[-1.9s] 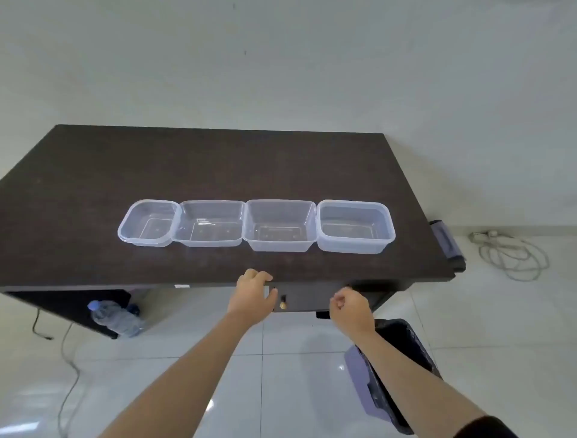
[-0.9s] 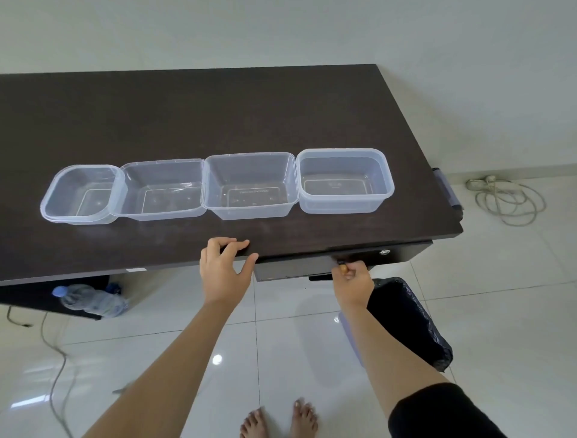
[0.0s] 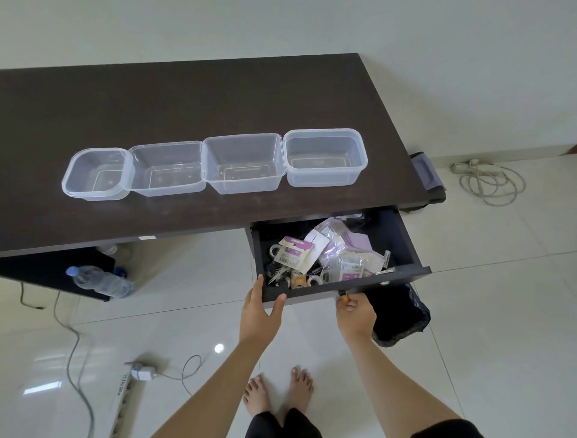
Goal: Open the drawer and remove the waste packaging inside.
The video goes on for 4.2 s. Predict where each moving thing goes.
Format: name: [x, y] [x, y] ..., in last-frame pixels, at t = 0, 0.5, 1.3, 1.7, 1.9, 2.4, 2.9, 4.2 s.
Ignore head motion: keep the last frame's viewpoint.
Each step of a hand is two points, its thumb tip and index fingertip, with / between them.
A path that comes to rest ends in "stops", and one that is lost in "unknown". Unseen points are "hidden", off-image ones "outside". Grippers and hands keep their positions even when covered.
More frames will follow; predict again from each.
dark desk drawer: [334, 255] [337, 264] [336, 270] stops
bunch of white and purple card packaging: [299, 252] [299, 252] [299, 252] [299, 252] [338, 245] [336, 245] [335, 245] [430, 291]
bunch of clear and purple wrappers: [334, 236] [334, 236] [334, 236] [334, 236] [343, 250] [337, 255] [341, 255] [398, 257]
left hand: [283, 293]/[260, 273] [287, 318]/[263, 296] [291, 328]/[271, 302] [320, 287]/[294, 257] [330, 283]/[297, 241] [319, 289]/[290, 251] [316, 285]/[302, 271] [356, 283]/[354, 291]
right hand: [342, 298]/[345, 300] [348, 320]/[350, 324] [368, 335]/[371, 332] [334, 266]/[359, 248] [334, 258]/[357, 222] [338, 268]/[344, 242] [345, 267]/[346, 258] [420, 263]/[412, 252]

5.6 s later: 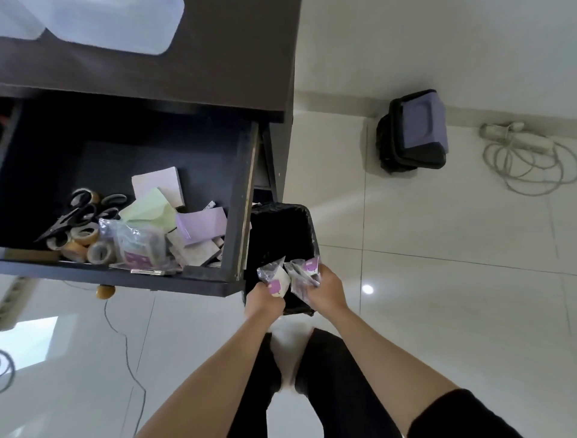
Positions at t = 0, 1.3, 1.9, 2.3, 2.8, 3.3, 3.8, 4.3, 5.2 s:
clear packet with purple label: [140, 248] [140, 248] [139, 242] [137, 243] [145, 245] [159, 228] [179, 159] [328, 184] [301, 258]
clear plastic wrapper: [119, 237] [119, 237] [120, 236] [106, 237] [114, 238] [94, 229] [114, 169] [276, 222] [277, 266]
left hand: [273, 303]/[269, 290] [237, 322]/[234, 309] [104, 247]/[112, 211] [86, 243]/[95, 226] [86, 231]/[88, 228] [55, 236]/[54, 233] [67, 198]/[71, 201] [259, 230]/[260, 238] [281, 282]/[281, 286]
right hand: [306, 283]/[304, 273] [273, 257]/[268, 256] [132, 251]/[161, 220] [140, 239]/[145, 227] [160, 236]/[154, 233] [178, 220]/[168, 217] [221, 151]/[212, 149] [360, 182]/[358, 174] [315, 252]/[311, 236]

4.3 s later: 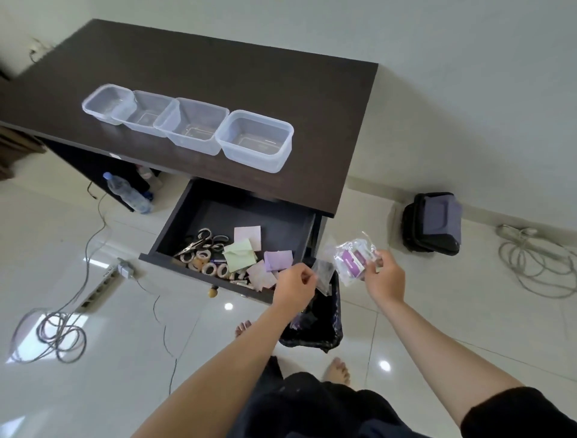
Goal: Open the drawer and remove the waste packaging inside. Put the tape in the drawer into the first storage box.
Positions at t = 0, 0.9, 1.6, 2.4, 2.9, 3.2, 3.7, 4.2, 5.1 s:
clear packet with purple label: [354, 258] [328, 302] [312, 299] hidden hidden hidden hidden hidden hidden
clear plastic wrapper: [322, 274] [311, 302] hidden hidden hidden hidden hidden hidden hidden
pair of orange tape rolls: [198, 259] [198, 259] [198, 259] [198, 259] [199, 260] [203, 260] [205, 262] [202, 259] [200, 243]
left hand: [313, 276]/[312, 281] [312, 316]/[312, 319] [328, 322]/[316, 313] [228, 253]/[228, 250] [191, 257]/[200, 249] [197, 260]/[207, 253] [199, 259]/[204, 257] [195, 260]/[199, 255] [192, 243]/[196, 239]
right hand: [372, 260]/[372, 256] [339, 301]/[338, 289] [341, 309]/[345, 299] [276, 252]/[273, 254] [224, 262]/[218, 260] [218, 270]/[217, 267] [218, 268]/[220, 268] [217, 269]/[222, 267] [216, 256]/[216, 255]

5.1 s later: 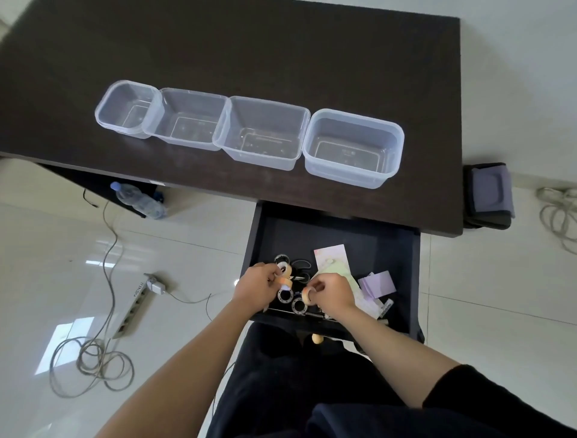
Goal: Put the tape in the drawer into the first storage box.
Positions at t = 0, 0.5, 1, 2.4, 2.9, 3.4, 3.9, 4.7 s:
pair of orange tape rolls: [284, 276] [237, 228] [105, 161] [123, 119] stops
pair of orange tape rolls: [309, 294] [269, 235] [139, 172] [136, 115] stops
left hand: [280, 281]/[281, 275] [232, 233]/[232, 228] [96, 167]/[99, 162] [95, 119]/[105, 116] [163, 233]/[171, 229] [261, 273]/[266, 265] [272, 280]/[283, 257] [284, 252]/[294, 249]
right hand: [310, 291]/[307, 289] [270, 234]/[262, 226] [129, 174]/[119, 161] [127, 117]/[121, 108] [184, 238]/[186, 226] [300, 285]/[296, 277] [299, 301]/[292, 289] [296, 299]/[290, 286]

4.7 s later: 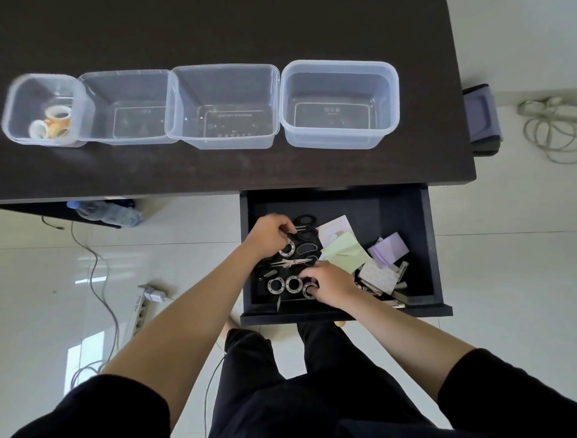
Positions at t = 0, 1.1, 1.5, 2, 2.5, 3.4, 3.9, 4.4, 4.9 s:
small tape roll: [287, 248] [287, 251] [289, 260] [288, 270] [279, 238] [1, 143] [37, 98] [43, 92] [43, 92]
small tape roll: [276, 285] [276, 285] [276, 285] [279, 283] [274, 258] [1, 171] [28, 112] [8, 108] hidden
small tape roll: [294, 284] [302, 275] [307, 271] [308, 270] [303, 247] [48, 141] [42, 81] [64, 95] [64, 95]
small tape roll: [310, 290] [313, 290] [317, 287] [318, 287] [306, 268] [52, 174] [49, 107] [66, 116] [66, 116]
left hand: [283, 241]/[292, 235] [273, 282]/[284, 248] [285, 272]/[285, 261] [276, 273]/[278, 269] [272, 249]/[272, 241] outside [6, 98]/[19, 88] [3, 120]/[8, 91] [86, 226]/[93, 203]
right hand: [307, 286]/[297, 274] [313, 285]/[307, 279] [316, 282]/[312, 275] [316, 282]/[313, 274] [307, 262]/[304, 256] [41, 166]/[35, 156] [34, 93]/[26, 87] [48, 99]/[38, 94] [119, 215]/[111, 208]

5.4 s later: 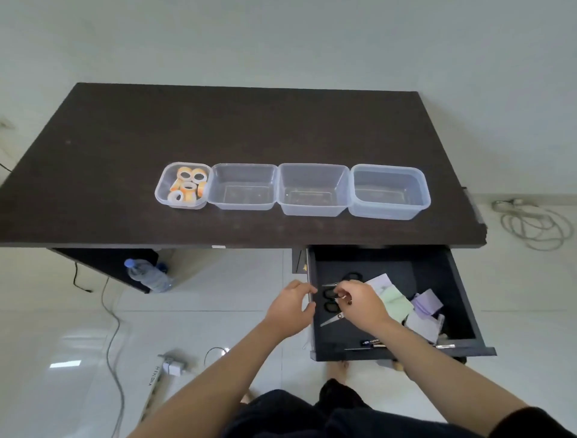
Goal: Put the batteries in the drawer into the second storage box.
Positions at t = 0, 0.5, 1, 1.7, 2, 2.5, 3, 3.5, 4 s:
green sticky note pad: [395, 303] [400, 301] [411, 300] [416, 253] [418, 244] [445, 231] stops
purple sticky note pad: [426, 303] [420, 310] [421, 318] [425, 277] [421, 269] [443, 276] stops
pale lilac sticky note pad: hidden hidden hidden [401, 281] [401, 281] [399, 288] [388, 283] [376, 275] [376, 275]
pink sticky note pad: [422, 325] [422, 325] [422, 325] [422, 325] [422, 325] [422, 330] [422, 304] [404, 285] [400, 285]
left hand: [313, 300]/[316, 288] [383, 312]/[381, 298] [395, 324]/[392, 285] [381, 283]/[370, 264] [373, 270]/[361, 255] [377, 303]/[391, 286] [374, 294]/[381, 272] [389, 302]/[382, 289] [396, 327]/[386, 306]
right hand: [341, 299]/[335, 295] [418, 317]/[409, 299] [418, 334]/[414, 310] [414, 296]/[415, 278] [412, 293]/[407, 269] [428, 333]/[409, 317] [421, 305]/[423, 300] [422, 286]/[418, 281] [412, 290]/[414, 287]

